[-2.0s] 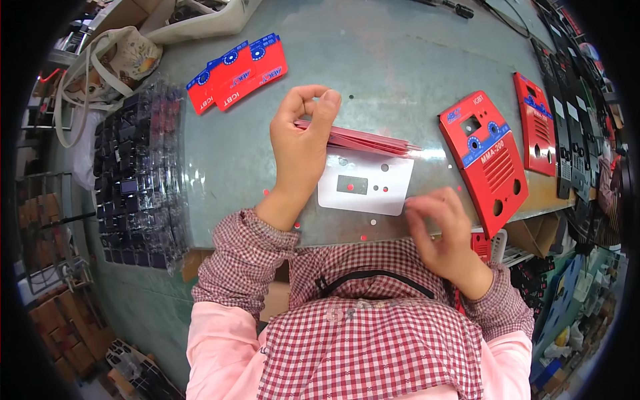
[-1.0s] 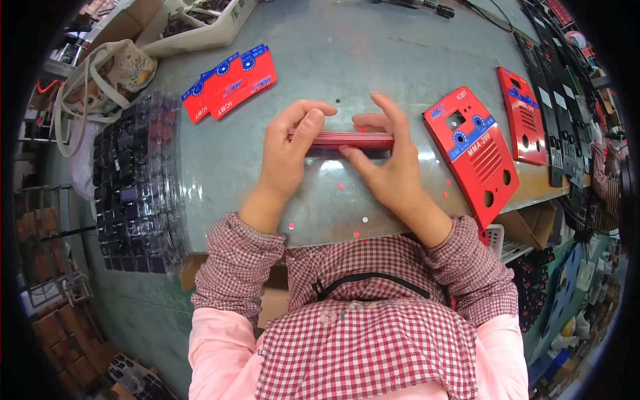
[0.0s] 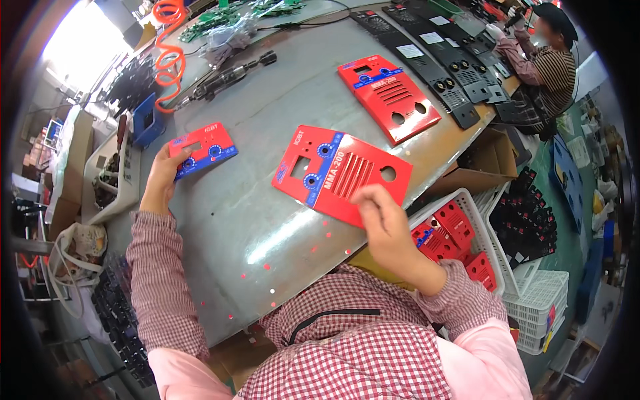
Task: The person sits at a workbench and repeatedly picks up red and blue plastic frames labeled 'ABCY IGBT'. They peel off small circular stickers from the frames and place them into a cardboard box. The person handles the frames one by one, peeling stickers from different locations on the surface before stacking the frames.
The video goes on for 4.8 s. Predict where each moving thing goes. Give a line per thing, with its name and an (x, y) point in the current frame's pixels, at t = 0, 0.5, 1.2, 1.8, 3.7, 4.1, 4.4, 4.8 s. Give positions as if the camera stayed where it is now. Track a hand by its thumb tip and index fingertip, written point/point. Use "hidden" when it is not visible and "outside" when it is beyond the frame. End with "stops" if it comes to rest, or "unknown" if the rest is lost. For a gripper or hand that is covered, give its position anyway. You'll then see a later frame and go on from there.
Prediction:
red MMA-200 front panel: (340, 175) (341, 182) (370, 86) (391, 87) stops
fanned pile of red and blue labels: (151, 232) (151, 232) (151, 232) (151, 232) (159, 214) (151, 214) (154, 226) (154, 226)
small stack of ABCY IGBT labels: hidden hidden hidden hidden hidden hidden (190, 225) (224, 265)
left hand: (188, 148)/(188, 141) (297, 230)/(290, 220) (368, 113)/(341, 94) (333, 135)/(325, 120) (166, 227)/(141, 196) (153, 224)/(120, 197) (206, 248)/(162, 213) (184, 268)/(174, 250)
right hand: (364, 203)/(357, 197) (411, 180)/(408, 163) (411, 77)/(419, 70) (435, 84)/(415, 72) (235, 333)/(197, 332) (215, 261)/(208, 244) (185, 240)/(184, 214) (238, 260)/(223, 247)

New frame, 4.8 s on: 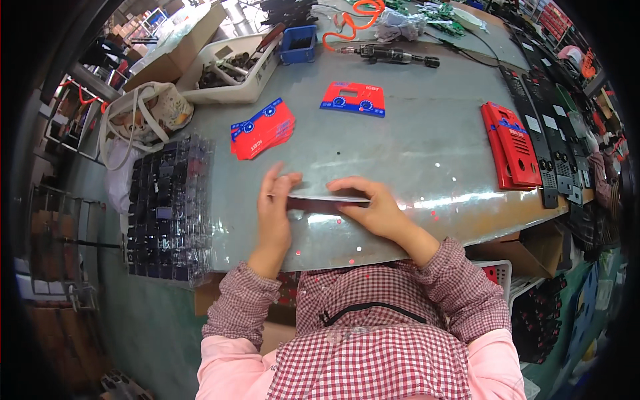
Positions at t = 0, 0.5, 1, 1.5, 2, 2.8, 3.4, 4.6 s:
small stack of ABCY IGBT labels: (325, 201) (335, 186) (269, 259) (236, 277) (237, 304) (249, 318) (244, 309) (246, 304)
left hand: (287, 181)/(277, 162) (316, 168)/(317, 161) (238, 255)/(251, 221) (202, 330)/(220, 283) (225, 312)/(235, 297) (233, 311)/(242, 290) (229, 311)/(242, 293) (237, 309)/(249, 291)
right hand: (341, 204)/(334, 186) (345, 188)/(344, 185) (291, 257)/(283, 248) (249, 277)/(246, 275) (251, 296)/(244, 263) (246, 310)/(252, 310) (257, 303)/(258, 304) (258, 300)/(258, 299)

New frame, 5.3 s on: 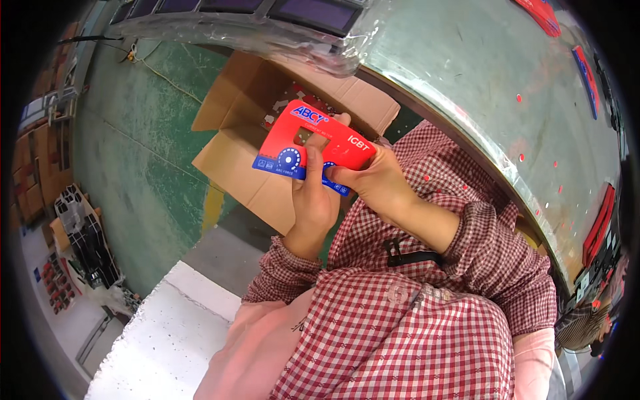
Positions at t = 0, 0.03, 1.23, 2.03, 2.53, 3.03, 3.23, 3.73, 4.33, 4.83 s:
small stack of ABCY IGBT labels: (314, 146) (315, 145) (312, 144) (308, 148) (313, 147) (310, 151) (311, 151) (313, 140) (309, 154) (303, 170)
left hand: (307, 147)/(329, 120) (307, 148)/(328, 120) (279, 154)/(276, 133) (279, 153)/(270, 131) (280, 155)/(275, 133) (274, 160)/(270, 136) (272, 157)/(273, 139) (258, 158)/(259, 134) (273, 161)/(265, 139) (284, 168)/(275, 140)
right hand: (330, 168)/(326, 157) (330, 168)/(326, 156) (329, 171)/(327, 153) (327, 176)/(324, 164) (331, 173)/(328, 160) (331, 177)/(328, 163) (332, 175)/(329, 156) (338, 168)/(333, 149) (334, 170)/(327, 153) (335, 188)/(325, 170)

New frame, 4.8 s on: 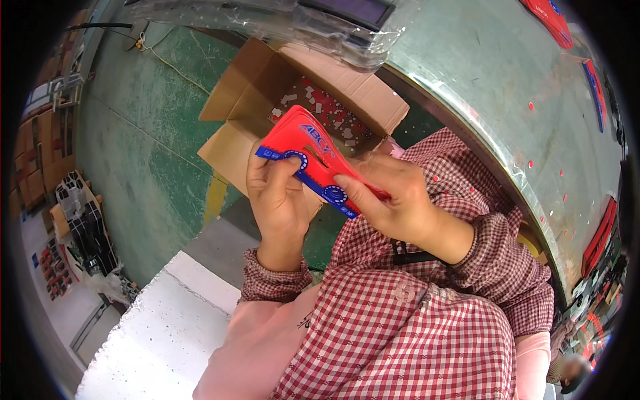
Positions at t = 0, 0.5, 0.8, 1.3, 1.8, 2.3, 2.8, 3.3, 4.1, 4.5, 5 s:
small stack of ABCY IGBT labels: (314, 163) (331, 146) (330, 145) (318, 156) (318, 159) (326, 159) (336, 157) (358, 181) (512, 53) stops
red and blue ABCY IGBT label: hidden hidden hidden hidden hidden hidden hidden hidden (569, 148) (572, 165) (569, 187)
left hand: (295, 160)/(287, 132) (291, 160)/(288, 124) (284, 161)/(287, 124) (281, 167)/(282, 129) (281, 163)/(270, 125) (290, 163)/(290, 133) (303, 156)/(298, 134) (314, 172)/(304, 140) (554, 154)/(547, 110) (563, 199)/(563, 182) (559, 211)/(567, 196)
right hand: (346, 183)/(337, 164) (352, 166)/(346, 142) (357, 166)/(348, 142) (373, 147)/(355, 141) (384, 146)/(358, 123) (371, 166)/(353, 132) (364, 124)/(355, 117) (406, 182)/(399, 163) (583, 179)/(576, 163) (574, 205)/(574, 191) (569, 213)/(571, 203)

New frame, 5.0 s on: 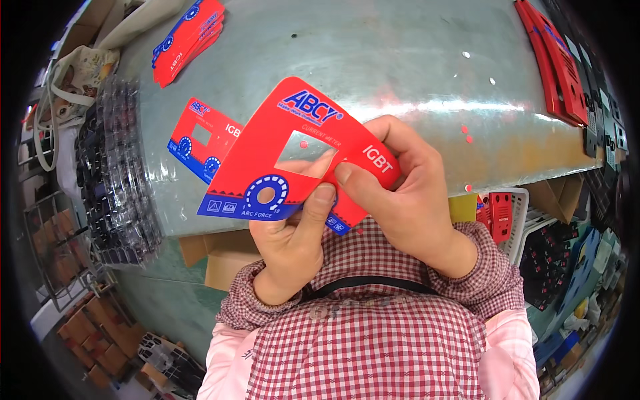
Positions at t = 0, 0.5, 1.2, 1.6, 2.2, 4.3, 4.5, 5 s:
red and blue ABCY IGBT label: (300, 158) (289, 159) (276, 198) (265, 197) (282, 164) (269, 186) (262, 186) (271, 220)
left hand: (327, 187)/(325, 157) (328, 197)/(330, 165) (332, 216)/(323, 192) (274, 228)/(289, 214) (309, 229)/(296, 202) (302, 230)/(290, 172) (299, 228)/(279, 166) (300, 227)/(288, 188)
right hand: (344, 170)/(347, 150) (343, 181)/(339, 148) (340, 222)/(326, 185) (326, 232)/(317, 191) (345, 220)/(339, 179) (341, 220)/(342, 205) (336, 227)/(327, 207) (335, 211)/(328, 199)

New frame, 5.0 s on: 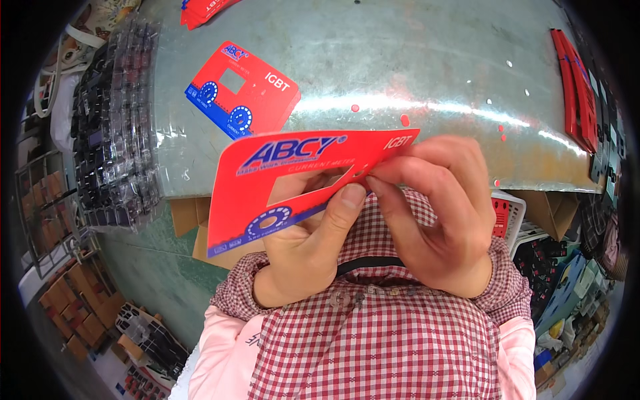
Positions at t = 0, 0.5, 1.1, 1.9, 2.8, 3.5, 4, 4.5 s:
red and blue ABCY IGBT label: (305, 185) (299, 149) (395, 64) (375, 72) stops
red and blue ABCY IGBT label: hidden hidden hidden (247, 148) (268, 169) (310, 166) (303, 156) (302, 149)
left hand: (355, 193)/(346, 148) (341, 182)/(331, 138) (265, 121)/(206, 73) (272, 212)/(246, 150) (294, 226)/(309, 173) (340, 216)/(357, 187) (342, 209)/(354, 189) (344, 202)/(349, 173)
right hand: (386, 182)/(394, 165) (405, 162)/(423, 151) (448, 89)/(457, 84) (361, 157)/(370, 149) (346, 192)/(358, 128) (379, 206)/(400, 137) (400, 179)/(421, 147) (377, 191)/(390, 168)

